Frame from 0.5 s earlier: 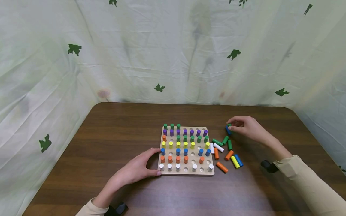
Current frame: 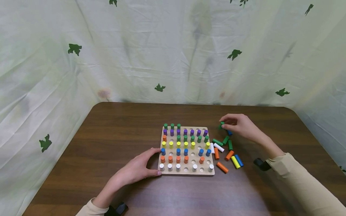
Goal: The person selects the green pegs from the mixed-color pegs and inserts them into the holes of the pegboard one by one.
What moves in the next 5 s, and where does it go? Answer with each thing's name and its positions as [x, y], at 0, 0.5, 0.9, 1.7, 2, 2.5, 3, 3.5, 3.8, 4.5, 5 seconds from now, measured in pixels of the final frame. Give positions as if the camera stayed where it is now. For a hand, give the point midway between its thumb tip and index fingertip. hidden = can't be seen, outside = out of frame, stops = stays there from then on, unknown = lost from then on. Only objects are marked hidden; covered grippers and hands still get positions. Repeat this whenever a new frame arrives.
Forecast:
green peg: [221, 125] [211, 125] [205, 124] [193, 125] [190, 125] [187, 125] stops
right hand: [216, 124] [206, 124] [201, 124] [189, 124] [186, 124] [182, 125] [180, 127] [180, 127] [184, 126] [202, 129] [211, 137]

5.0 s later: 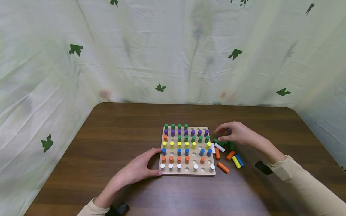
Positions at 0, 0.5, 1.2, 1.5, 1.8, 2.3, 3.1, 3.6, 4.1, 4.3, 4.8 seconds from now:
green peg: [218, 142] [216, 141] [215, 138] [215, 135] [216, 132] [214, 129] [210, 126] [204, 126] [199, 126] [196, 125] [193, 126]
right hand: [211, 137] [209, 140] [208, 138] [208, 135] [210, 133] [209, 130] [205, 126] [200, 125] [194, 125] [192, 124] [188, 126]

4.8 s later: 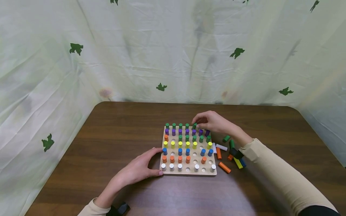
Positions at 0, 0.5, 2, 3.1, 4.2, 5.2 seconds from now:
green peg: [227, 139] [227, 139] [227, 139] [229, 139] [222, 135] [214, 125]
blue peg: hidden hidden [231, 129] hidden hidden [220, 134]
right hand: [190, 126] [189, 127] [215, 134] [221, 141] [216, 134] [208, 124]

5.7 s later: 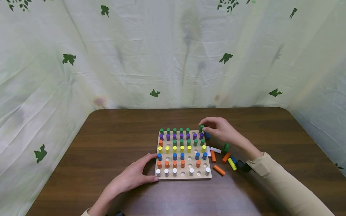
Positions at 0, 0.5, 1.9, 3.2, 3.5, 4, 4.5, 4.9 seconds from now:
green peg: [201, 128] [197, 129] [194, 130] stops
green peg: [226, 148] [226, 148] [226, 148] [226, 148] [226, 148] [225, 147] [222, 144] [218, 139]
right hand: [196, 128] [192, 128] [190, 129] [217, 145] [220, 148] [219, 149] [217, 145] [213, 139]

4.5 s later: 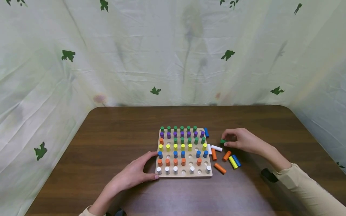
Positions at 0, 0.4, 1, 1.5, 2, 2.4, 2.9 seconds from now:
green peg: [223, 142] [220, 137] [214, 130] [210, 127] [203, 126] stops
right hand: [218, 143] [214, 138] [209, 130] [204, 127] [199, 126] [197, 128] [196, 128]

